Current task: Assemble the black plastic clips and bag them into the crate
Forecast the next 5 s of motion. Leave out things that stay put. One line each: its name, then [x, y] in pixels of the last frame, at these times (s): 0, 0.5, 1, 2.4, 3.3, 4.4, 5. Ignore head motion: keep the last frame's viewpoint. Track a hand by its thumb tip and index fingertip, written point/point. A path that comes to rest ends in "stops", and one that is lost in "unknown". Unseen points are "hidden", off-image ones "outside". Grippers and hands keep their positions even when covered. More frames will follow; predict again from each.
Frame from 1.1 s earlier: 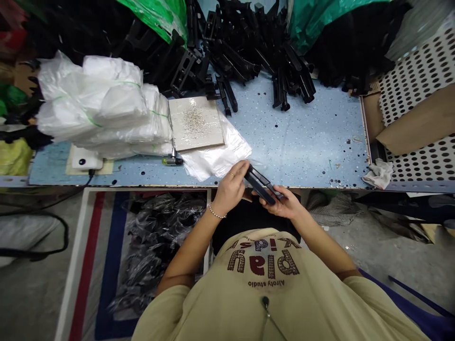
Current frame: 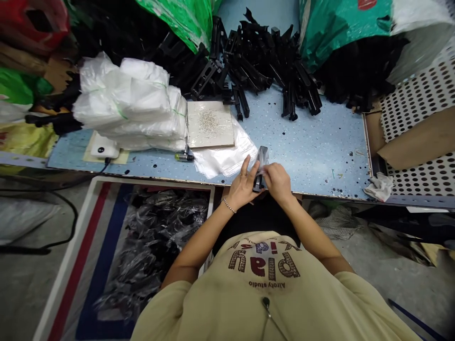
black plastic clip set: [261, 170] [208, 214] [110, 274] hidden hidden hidden hidden
clear plastic bag: [262, 163] [224, 208] [117, 270] hidden hidden hidden hidden
black plastic clip set: hidden hidden hidden [279, 124] [289, 141] [294, 158] [315, 152]
black plastic clip set: hidden hidden hidden hidden hidden [309, 88] [290, 137]
left hand: [262, 188]/[258, 162] [222, 225]/[219, 215] [125, 260]/[115, 262] [281, 122]/[281, 121] [287, 142]/[284, 132] [295, 157]/[295, 152] [298, 122]/[298, 125]
right hand: [263, 170]/[258, 172] [269, 184]/[266, 182] [263, 180]/[263, 178] [290, 139]/[272, 155] [291, 139]/[301, 149] [304, 106]/[312, 99] [302, 146]/[288, 159]

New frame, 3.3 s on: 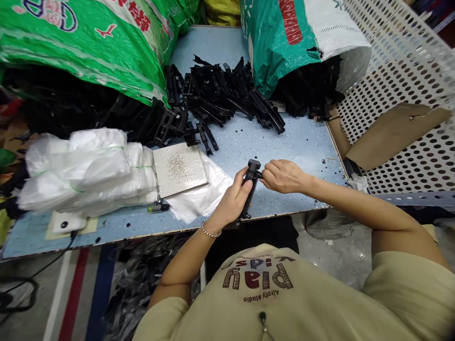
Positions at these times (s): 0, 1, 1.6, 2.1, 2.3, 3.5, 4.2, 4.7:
black plastic clip set: [248, 188] [268, 186] [274, 195] stops
black plastic clip set: hidden [268, 113] [256, 163] [243, 185] [234, 184] [257, 206] stops
black plastic clip set: hidden hidden hidden hidden hidden [238, 155] [221, 180] [231, 188]
left hand: [251, 182]/[250, 168] [271, 181]/[271, 175] [258, 160]/[262, 156] [254, 174]/[249, 175] [247, 170]/[244, 174] [248, 159]/[230, 138] [229, 176]/[214, 159] unknown
right hand: [254, 178]/[268, 182] [268, 131]/[275, 122] [270, 177]/[262, 189] [257, 167]/[256, 179] [250, 202]/[254, 200] [246, 142]/[244, 142] [233, 187]/[244, 190] [252, 166]/[246, 167]

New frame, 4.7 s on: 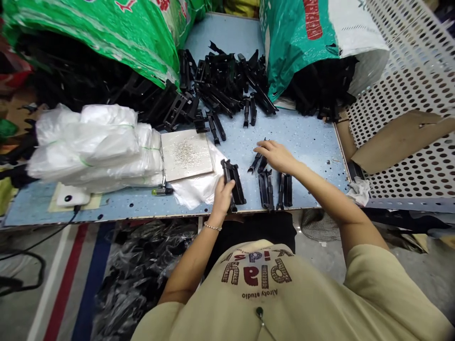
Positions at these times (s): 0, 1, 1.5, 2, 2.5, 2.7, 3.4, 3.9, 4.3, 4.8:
black plastic clip set: [284, 190] [284, 190] [284, 190] [284, 190] [284, 190] [284, 190] [284, 190] [284, 190] [301, 177] [300, 171]
black plastic clip set: [266, 190] [266, 190] [266, 190] [266, 190] [266, 190] [266, 190] [266, 190] [266, 190] [288, 180] [290, 175]
black plastic clip set: [239, 176] [258, 193] [258, 193] [258, 189] [271, 187] stops
black plastic clip set: [259, 160] [246, 176] [237, 174] [232, 180] [254, 190] [259, 188] stops
black plastic clip set: [250, 111] [250, 111] [250, 111] [250, 111] [252, 108] [238, 149] [246, 180] [231, 176] [231, 186] [231, 198]
right hand: [259, 158]/[252, 159] [252, 163]/[254, 158] [251, 173]/[254, 176] [248, 175]/[250, 183] [255, 119]/[253, 125] [250, 159]/[247, 156] [251, 174]/[259, 170] [242, 200]/[248, 211] [278, 190]/[279, 174] [237, 214]/[238, 195]

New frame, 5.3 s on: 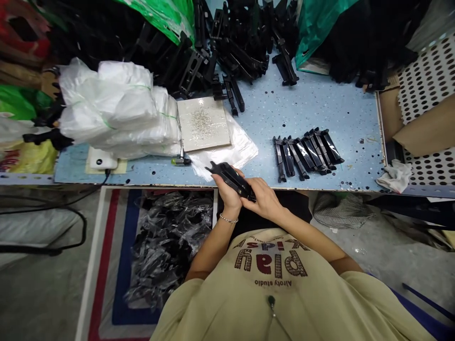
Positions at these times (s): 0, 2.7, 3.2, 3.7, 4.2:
black plastic clip set: [284, 158] [271, 159] [250, 168] [241, 159] [244, 157]
right hand: [244, 198]/[243, 186] [276, 172]/[281, 158] [263, 181]/[254, 176] [249, 170]/[248, 168] [255, 168]/[255, 168]

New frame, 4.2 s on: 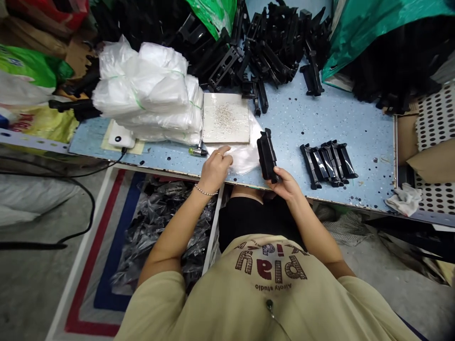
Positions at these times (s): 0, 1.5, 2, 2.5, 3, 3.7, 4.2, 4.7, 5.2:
black plastic clip set: [331, 163] [331, 163] [331, 163] [331, 163] [331, 163] [331, 163] [331, 163] [300, 160] [295, 168]
black plastic clip set: [313, 165] [295, 166] [267, 160] [252, 146] [253, 179] [273, 167] [240, 169] [184, 195] hidden
clear plastic bag: hidden [243, 156] [243, 157] [236, 161] [241, 163] [261, 167] [236, 165] [181, 196] hidden
right hand: [273, 169]/[271, 170] [296, 177]/[302, 168] [274, 172]/[263, 171] [255, 153]/[255, 155] [264, 182]/[254, 191] [276, 169]/[266, 178] [259, 203]/[253, 182] [310, 168]/[301, 159] [294, 177]/[302, 166]

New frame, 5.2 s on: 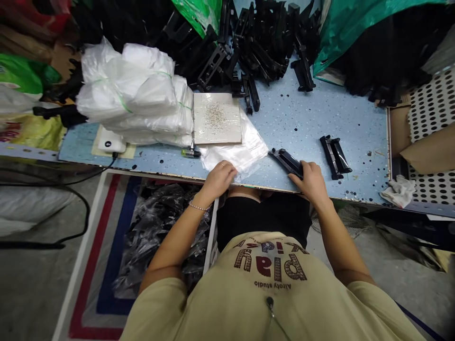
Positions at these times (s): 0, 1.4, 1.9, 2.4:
black plastic clip set: [336, 156] [336, 156] [334, 153] [310, 153]
black plastic clip set: [288, 164] [250, 164] hidden hidden
clear plastic bag: [237, 158] [250, 159] hidden hidden
left hand: [236, 172]/[235, 174] [249, 193]/[264, 179] unknown
right hand: [288, 173]/[296, 162] [252, 174]/[252, 176] [324, 163]/[340, 152] [310, 169]/[310, 167]

